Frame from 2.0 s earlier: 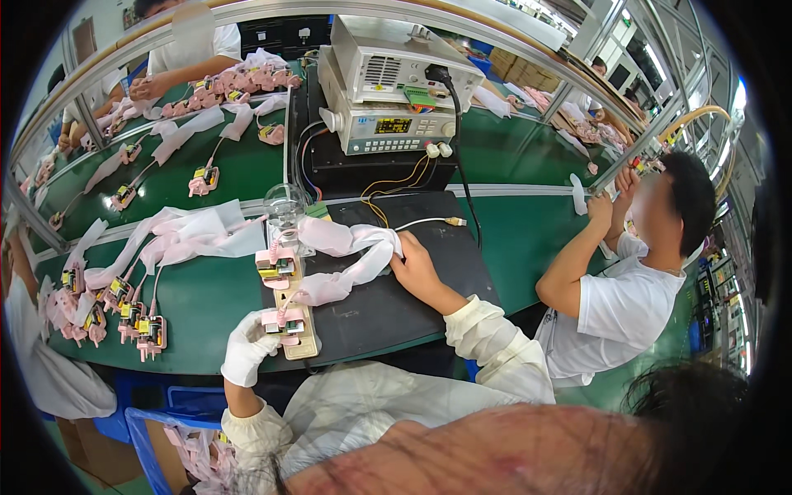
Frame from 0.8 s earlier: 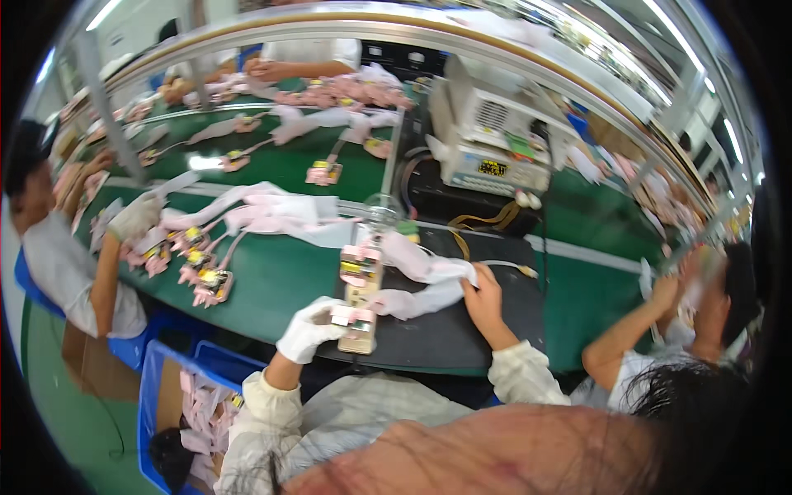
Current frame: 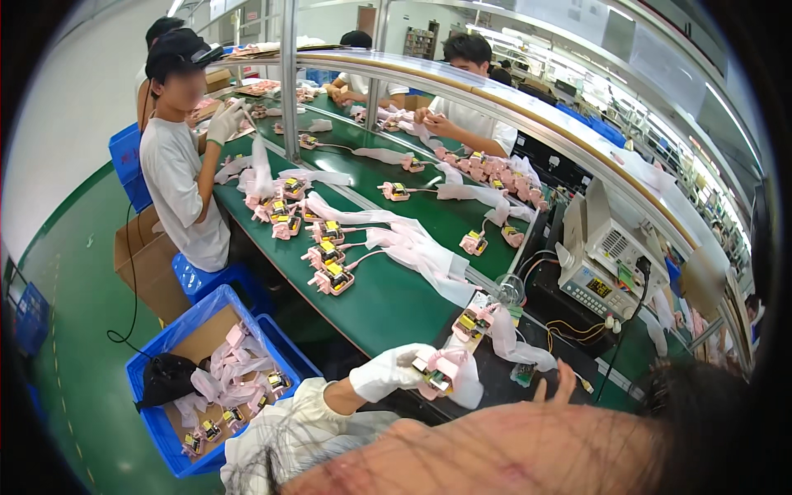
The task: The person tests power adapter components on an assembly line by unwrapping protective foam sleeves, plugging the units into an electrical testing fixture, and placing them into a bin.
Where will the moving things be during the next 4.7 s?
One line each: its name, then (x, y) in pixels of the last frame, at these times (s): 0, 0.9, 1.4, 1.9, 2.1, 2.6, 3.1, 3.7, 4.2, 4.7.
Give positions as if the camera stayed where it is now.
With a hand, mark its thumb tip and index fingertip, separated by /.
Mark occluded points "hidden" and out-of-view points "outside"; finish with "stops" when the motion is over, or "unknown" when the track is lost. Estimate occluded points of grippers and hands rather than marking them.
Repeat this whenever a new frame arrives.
pink power adapter with sleeved cable: (438, 371) (491, 422) (653, 414) (609, 409) (602, 408) (601, 407) (601, 407) (601, 407) (601, 407) hidden
pink power adapter with sleeved cable: (474, 243) (474, 243) (474, 243) (510, 255) (497, 235) (480, 266) (414, 416) (442, 399) (430, 375) (446, 396)
left hand: (419, 380)/(440, 362) (478, 440)/(507, 409) (480, 263)/(487, 234) (492, 273)/(505, 256) (491, 244)/(492, 228) (415, 229)/(458, 229) (405, 414)/(432, 396) (428, 414)/(449, 386) (405, 404)/(413, 379) (426, 416)/(434, 396)
right hand: (554, 375)/(564, 364) (476, 432)/(489, 403) (636, 435)/(650, 419) (610, 418)/(620, 409) (600, 414)/(610, 408) (464, 436)/(493, 400) (430, 418)/(406, 395) (432, 421)/(438, 407) (418, 401)/(427, 379) (428, 414)/(446, 384)

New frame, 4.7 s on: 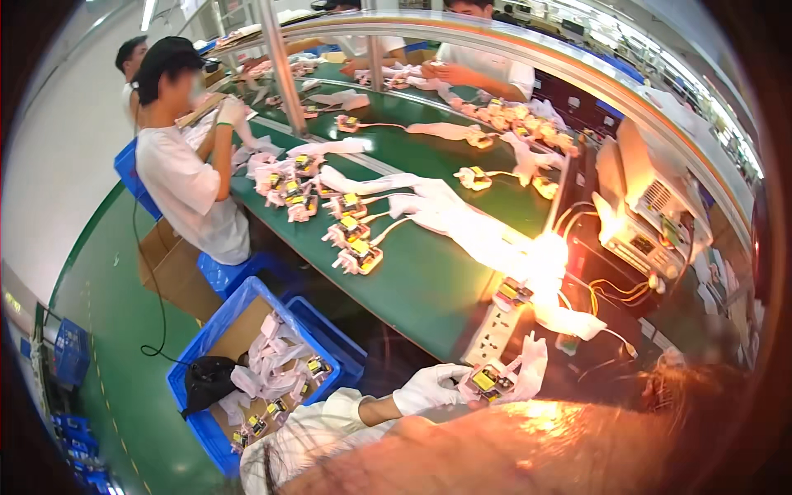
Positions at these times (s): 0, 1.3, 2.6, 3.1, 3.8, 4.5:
pink power adapter with sleeved cable: (490, 382) (505, 386) (510, 387) (481, 409) (492, 342) (494, 343)
left hand: (469, 397)/(478, 373) (479, 389)/(486, 379) (487, 382)/(493, 384) (469, 415)/(478, 396) (476, 351)/(490, 333) (476, 347)/(487, 329)
right hand: (471, 397)/(489, 362) (486, 411)/(498, 377) (502, 409)/(498, 406) (451, 434)/(482, 391) (577, 389)/(555, 361) (537, 405)/(538, 398)

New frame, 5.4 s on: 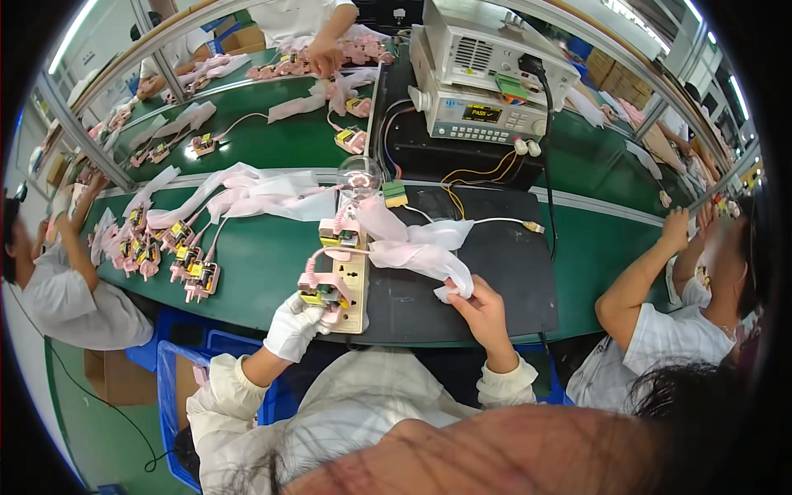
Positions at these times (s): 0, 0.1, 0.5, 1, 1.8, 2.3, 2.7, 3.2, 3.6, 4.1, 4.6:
pink power adapter with sleeved cable: (340, 235) (340, 235) (340, 235) (340, 235) (342, 231) (343, 235) (341, 233) (341, 232) (321, 219) (305, 365) (418, 383)
left hand: (325, 306)/(329, 288) (319, 298)/(323, 281) (338, 311)/(331, 287) (333, 313)/(338, 282) (340, 246)/(348, 229) (341, 248)/(347, 228) (339, 248)/(346, 229) (338, 244)/(344, 228) (317, 220)/(326, 206) (277, 360)/(321, 342) (354, 425)/(380, 397)
right hand: (454, 297)/(452, 284) (453, 299)/(451, 286) (455, 302)/(454, 290) (473, 283)/(472, 272) (463, 245)/(463, 232) (464, 246)/(464, 233) (465, 246)/(463, 233) (463, 240)/(463, 227) (460, 243)/(460, 228) (369, 389)/(367, 341) (424, 409)/(409, 349)

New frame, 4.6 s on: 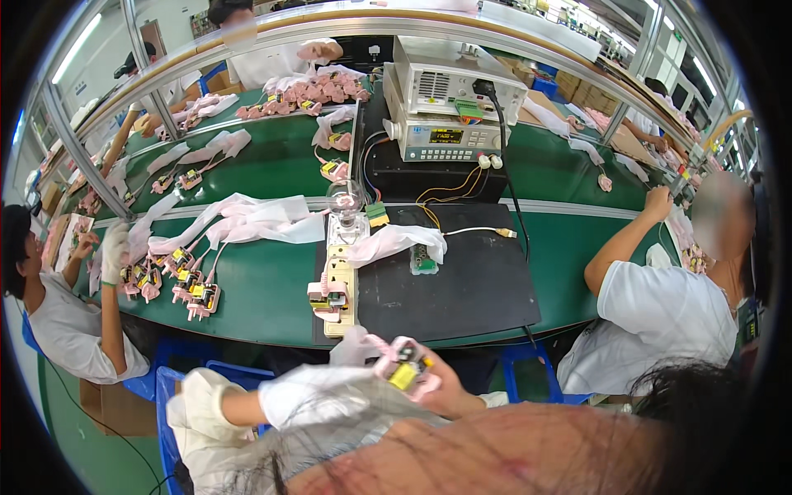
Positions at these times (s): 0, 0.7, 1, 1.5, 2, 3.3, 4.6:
pink power adapter with sleeved cable: (407, 369) (589, 227) (549, 248) stops
pink power adapter with sleeved cable: (334, 171) (344, 171) (319, 155) (217, 222) (260, 409) (304, 296) (331, 249)
left hand: (350, 414)/(374, 386) (355, 176)/(341, 158) (323, 149)/(326, 147) (207, 238)/(230, 173) (231, 426)/(269, 352) (307, 311)/(317, 282) (330, 270)/(328, 250)
right hand: (416, 398)/(398, 346) (581, 240)/(599, 220) (550, 252)/(563, 242) (516, 289)/(532, 260) (345, 390)/(337, 350) (429, 291)/(397, 286) (439, 254)/(435, 249)

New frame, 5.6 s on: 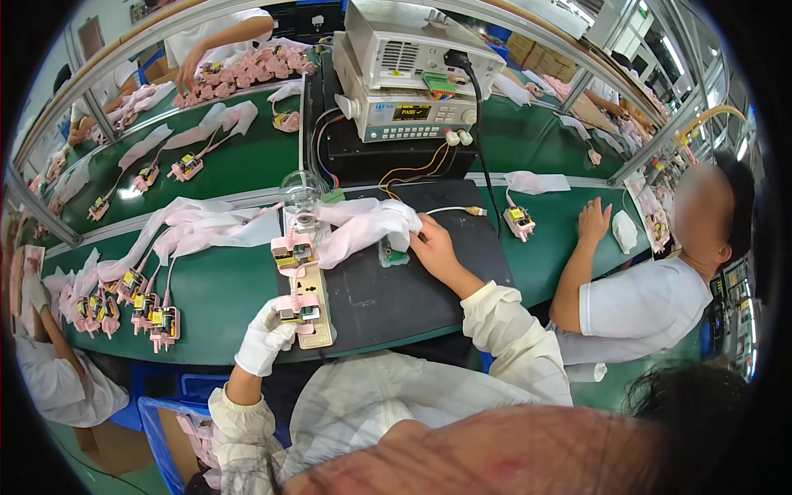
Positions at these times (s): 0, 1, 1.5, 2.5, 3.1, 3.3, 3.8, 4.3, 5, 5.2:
pink power adapter with sleeved cable: (298, 311) (340, 356) (421, 316) (517, 203) (510, 209) stops
pink power adapter with sleeved cable: (186, 167) (186, 167) (186, 167) (201, 158) (185, 301) (246, 433) (369, 379) (351, 381) (302, 315) (296, 317)
left hand: (299, 324)/(298, 302) (328, 386)/(326, 345) (388, 365)/(393, 314) (222, 148)/(213, 143) (156, 300)/(157, 227) (195, 440)/(227, 339) (386, 384)/(395, 350) (345, 392)/(342, 360) (298, 320)/(294, 301) (301, 323)/(290, 307)
right hand: (412, 233)/(408, 222) (387, 376)/(372, 337) (448, 340)/(432, 285) (532, 210)/(531, 193) (491, 259)/(513, 217) (385, 391)/(367, 326) (410, 368)/(381, 322) (370, 389)/(361, 344) (388, 339)/(366, 330) (380, 353)/(367, 352)

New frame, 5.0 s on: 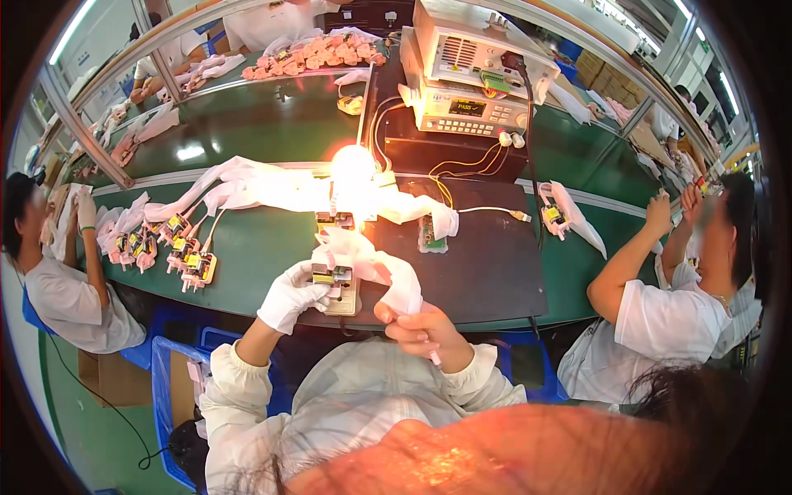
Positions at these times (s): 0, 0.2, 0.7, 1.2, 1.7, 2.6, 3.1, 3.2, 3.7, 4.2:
pink power adapter with sleeved cable: (334, 223) (334, 223) (334, 223) (334, 219) (335, 217) (335, 211) (318, 204) (303, 206) (235, 285) (329, 370)
left hand: (328, 285)/(328, 267) (330, 288)/(324, 271) (326, 297)/(330, 270) (324, 237)/(333, 204) (328, 237)/(336, 219) (331, 234)/(339, 214) (321, 217)/(330, 198) (308, 216)/(316, 193) (255, 293)/(255, 265) (328, 374)/(338, 348)
right hand: (409, 316)/(390, 303) (398, 330)/(386, 327) (457, 304)/(455, 283) (468, 250)/(472, 243) (463, 225)/(459, 215) (453, 220)/(453, 212) (458, 228)/(452, 217) (457, 225)/(450, 214) (457, 225)/(448, 216) (374, 395)/(358, 336)

